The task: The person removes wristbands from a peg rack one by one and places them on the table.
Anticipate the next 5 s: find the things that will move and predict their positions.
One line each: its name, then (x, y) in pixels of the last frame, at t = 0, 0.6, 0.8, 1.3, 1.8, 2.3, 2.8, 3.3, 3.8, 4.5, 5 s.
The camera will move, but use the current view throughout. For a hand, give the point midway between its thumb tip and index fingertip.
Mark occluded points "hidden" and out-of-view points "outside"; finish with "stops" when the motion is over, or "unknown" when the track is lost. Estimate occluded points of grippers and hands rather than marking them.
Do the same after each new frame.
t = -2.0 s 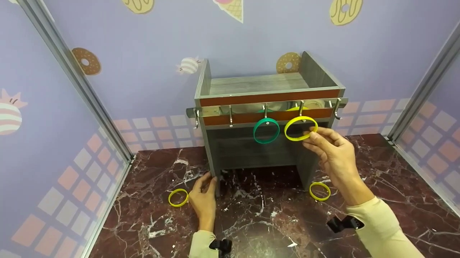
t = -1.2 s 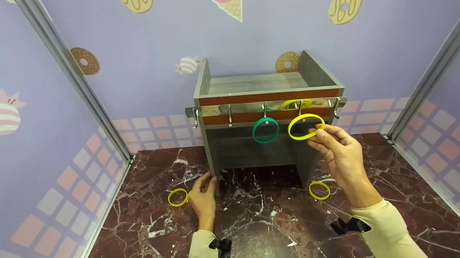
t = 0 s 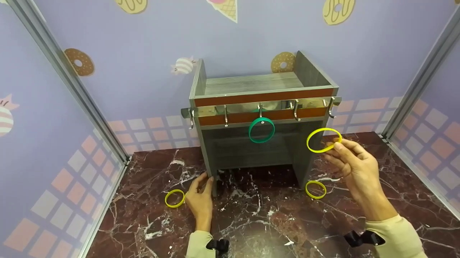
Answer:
yellow wristband: (324, 140) (335, 149) (338, 154) (337, 162) (337, 169) (336, 178) (336, 186) stops
right hand: (333, 140) (343, 150) (346, 153) (345, 161) (343, 167) (343, 173) (342, 180) (342, 186) (339, 181) (323, 169) (310, 163)

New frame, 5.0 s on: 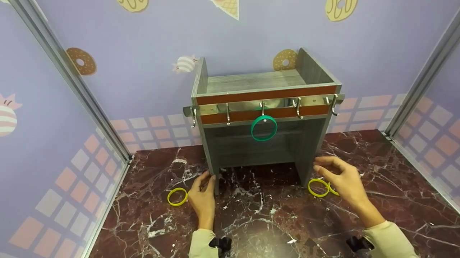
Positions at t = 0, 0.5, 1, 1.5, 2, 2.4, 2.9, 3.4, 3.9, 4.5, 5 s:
green wristband: (264, 128) (264, 128) (264, 128) (264, 128) (264, 128) (264, 128) (264, 129) (266, 129) (276, 136) (290, 145) (300, 154)
right hand: (312, 161) (293, 156) (286, 145) (275, 140) (270, 134) (269, 132) (271, 129) (274, 128) (283, 135) (297, 146) (307, 155)

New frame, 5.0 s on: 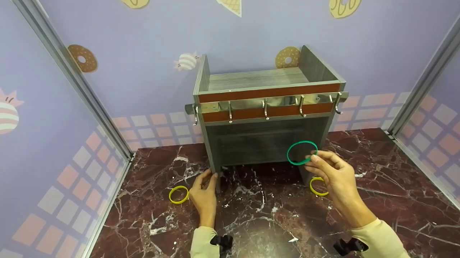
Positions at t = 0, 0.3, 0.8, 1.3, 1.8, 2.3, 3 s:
green wristband: (302, 153) (310, 159) (326, 168) (342, 171) (354, 172) (362, 177) (363, 183)
right hand: (309, 153) (316, 159) (333, 169) (348, 172) (359, 173) (368, 175) (367, 183)

